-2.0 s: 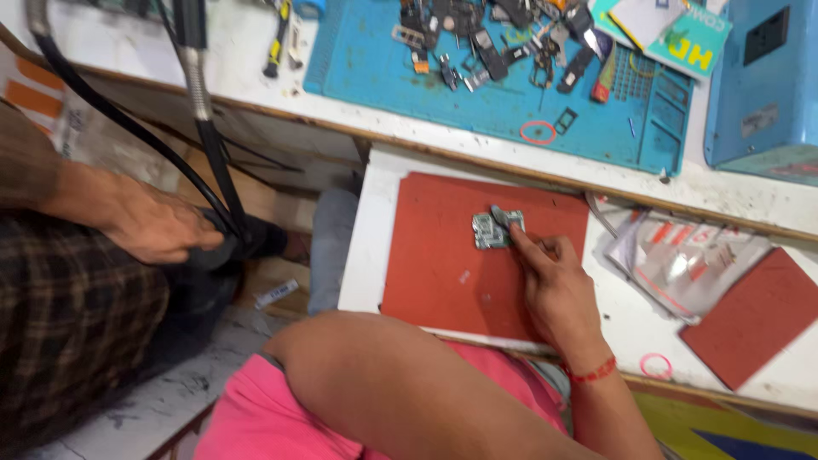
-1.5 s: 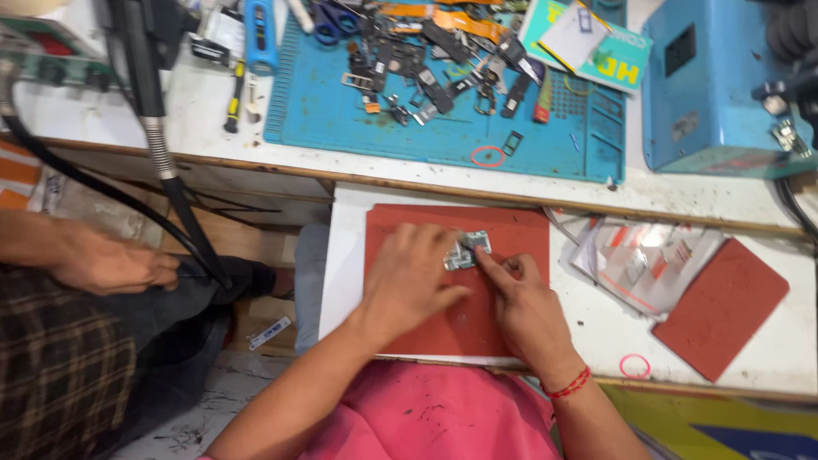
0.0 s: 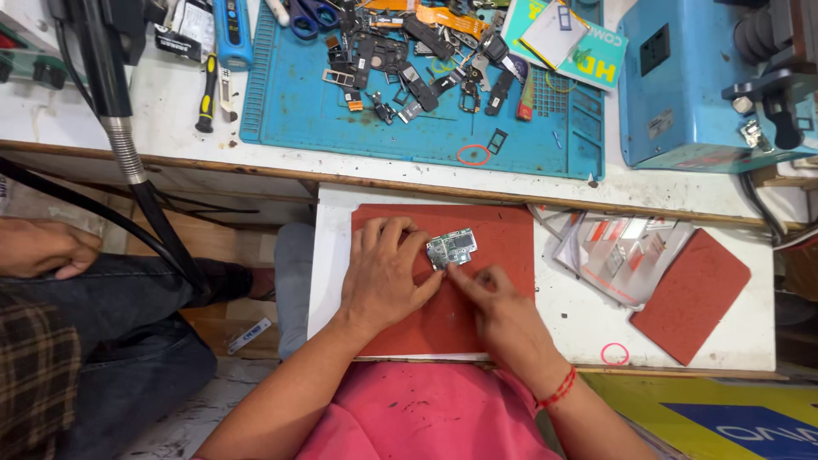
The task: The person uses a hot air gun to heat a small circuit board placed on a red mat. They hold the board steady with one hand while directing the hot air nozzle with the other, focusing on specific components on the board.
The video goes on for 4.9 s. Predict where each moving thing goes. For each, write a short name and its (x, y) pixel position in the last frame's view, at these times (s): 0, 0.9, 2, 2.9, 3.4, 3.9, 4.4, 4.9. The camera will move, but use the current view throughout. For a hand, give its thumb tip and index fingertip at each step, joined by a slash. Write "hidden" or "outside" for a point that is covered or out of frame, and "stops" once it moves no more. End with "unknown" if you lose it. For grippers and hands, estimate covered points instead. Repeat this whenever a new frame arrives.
purple and teal toothbrush: (444, 262) (459, 242) (448, 265) (466, 245) (467, 237) (470, 241) (447, 269) (440, 258)
right hand: (487, 296)/(459, 258) (486, 291)/(460, 255) (476, 314)/(455, 273) (482, 300)/(463, 260) (485, 286)/(467, 249) (489, 295)/(471, 256) (479, 305)/(459, 262) (475, 300)/(449, 258)

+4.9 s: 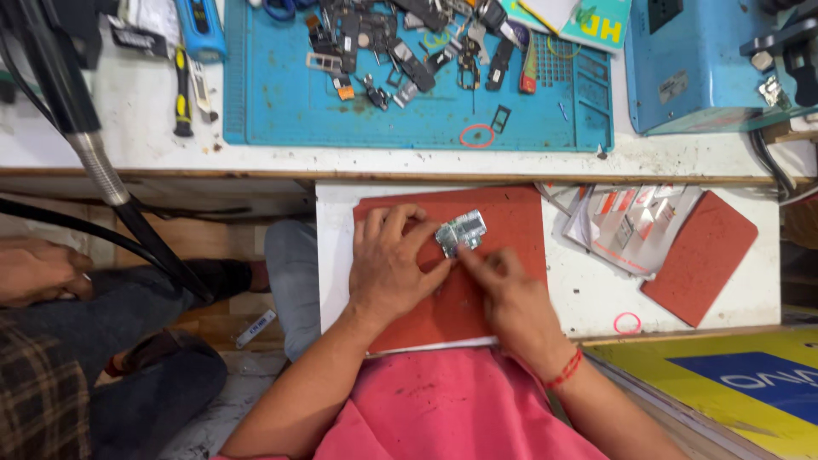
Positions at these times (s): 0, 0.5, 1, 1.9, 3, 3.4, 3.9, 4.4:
purple and teal toothbrush: (452, 248) (465, 242) (470, 262) (475, 247) (477, 262) (468, 270) (487, 269) (493, 250)
right hand: (492, 287)/(462, 248) (496, 284)/(464, 244) (496, 288)/(473, 247) (502, 283)/(478, 240) (497, 261)/(452, 231) (495, 271)/(448, 237) (489, 289)/(463, 246) (498, 282)/(474, 239)

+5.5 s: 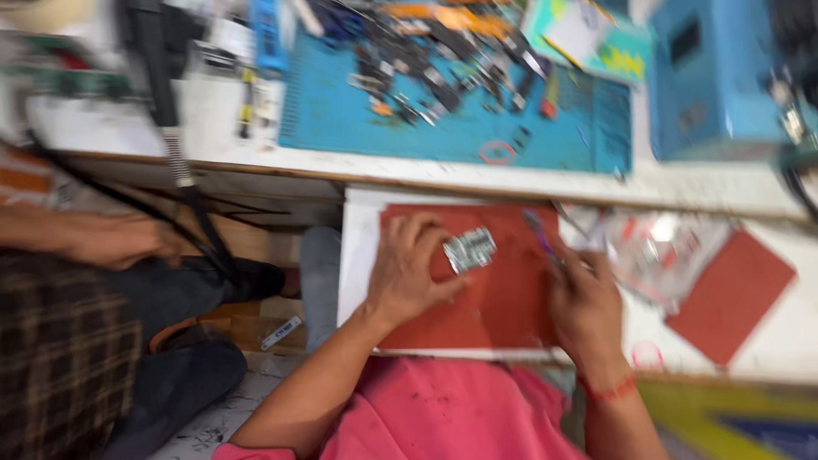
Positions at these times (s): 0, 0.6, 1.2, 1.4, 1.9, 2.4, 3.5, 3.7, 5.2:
purple and teal toothbrush: (550, 250) (559, 260) (572, 273) stops
black hot air gun: (153, 70) (143, 30) (450, 288) (440, 292) (436, 319) (358, 264) (373, 260) (375, 260) (380, 284)
left hand: (463, 282)/(446, 238) (182, 96)/(147, 82) (419, 310)/(398, 270) (420, 314)/(399, 272) (462, 356)/(430, 283) (404, 244)/(410, 238) (417, 243)/(423, 240) (418, 240)/(423, 236) (418, 252)/(418, 262)
right hand: (555, 271)/(554, 241) (553, 284)/(573, 260) (507, 304)/(518, 260) (488, 315)/(505, 270) (454, 331)/(465, 296) (502, 261)/(497, 219) (492, 250)/(489, 225) (491, 253)/(489, 226) (493, 266)/(483, 242)

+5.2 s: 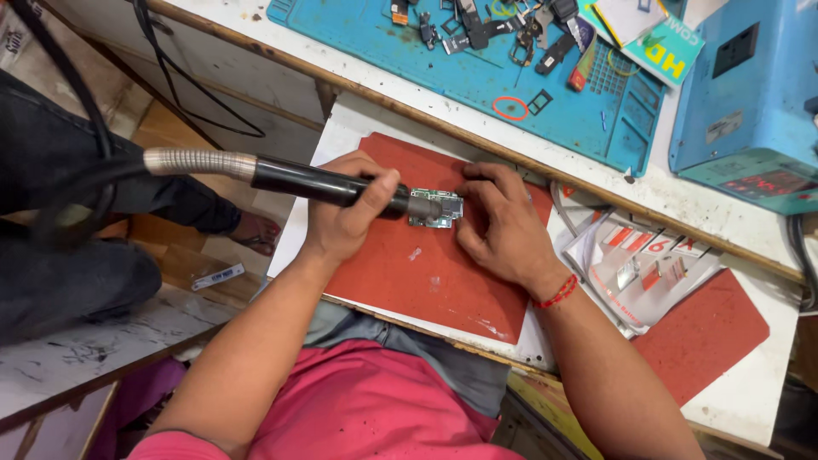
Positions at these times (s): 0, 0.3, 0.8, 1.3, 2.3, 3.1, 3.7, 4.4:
black hot air gun: (332, 187) (338, 180) (339, 178) (328, 186) (320, 173) (322, 167) (331, 169) (323, 172)
small green circuit board: (436, 208) (440, 209) (446, 201) (435, 190) (438, 180) (443, 183) stops
left hand: (388, 166)/(384, 183) (397, 166)/(397, 180) (398, 162)/(396, 168) (389, 169)/(389, 168) (376, 157)/(381, 166) (386, 155)/(391, 163) stops
right hand: (465, 219)/(462, 188) (466, 216)/(465, 186) (466, 213)/(469, 180) (461, 204)/(459, 171) (463, 200)/(463, 165) (468, 202)/(467, 166) (475, 199)/(481, 179) (552, 395)/(516, 364)

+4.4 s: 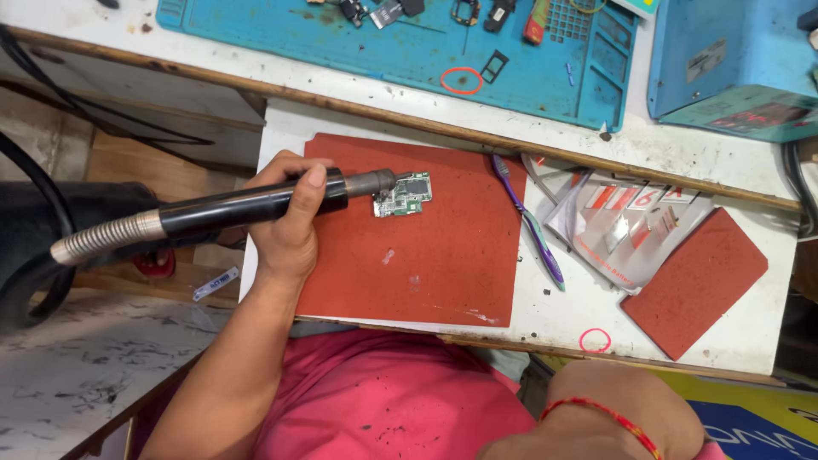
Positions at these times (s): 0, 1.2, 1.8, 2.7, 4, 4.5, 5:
black hot air gun: (258, 203) (267, 204) (257, 201) (256, 210) (267, 220) (261, 203) (261, 202)
small green circuit board: (403, 194) (392, 183) (392, 181) (396, 189) (384, 177) (388, 179) (388, 183)
left hand: (319, 169)/(330, 171) (331, 177)/(333, 173) (325, 171)/(326, 172) (326, 177)/(328, 180) (333, 184)/(327, 176) (334, 179)/(329, 173) (332, 173)/(328, 172)
right hand: outside/(473, 454) (418, 196)/(416, 161) (419, 195)/(418, 162) (427, 197)/(420, 166) (417, 193)/(408, 157) (419, 191)/(414, 160) (418, 192)/(412, 162)

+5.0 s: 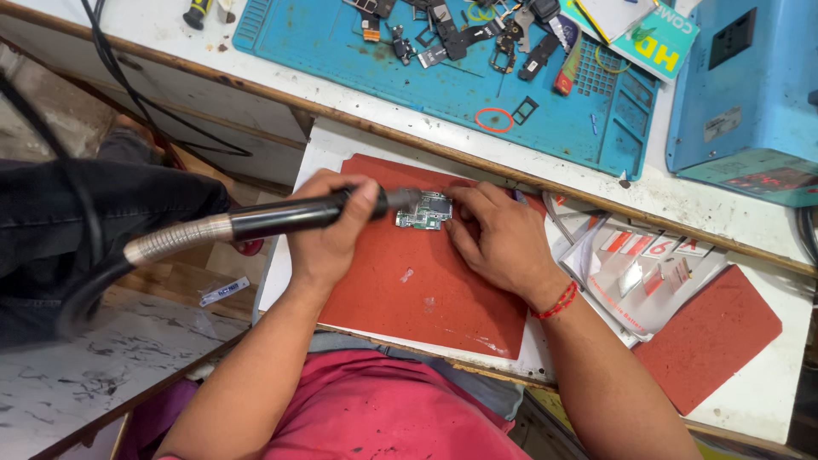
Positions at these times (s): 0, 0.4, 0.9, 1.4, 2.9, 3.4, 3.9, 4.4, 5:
black hot air gun: (307, 213) (305, 214) (292, 212) (302, 217) (304, 241) (310, 249) (316, 253) (326, 255) (304, 245)
left hand: (376, 196)/(371, 194) (373, 191)/(368, 189) (359, 193)/(364, 199) (370, 197)/(368, 202) (379, 248)/(367, 203) (383, 243)/(366, 208) (382, 242)/(367, 211) (397, 258)/(379, 222) (379, 237)/(361, 208)

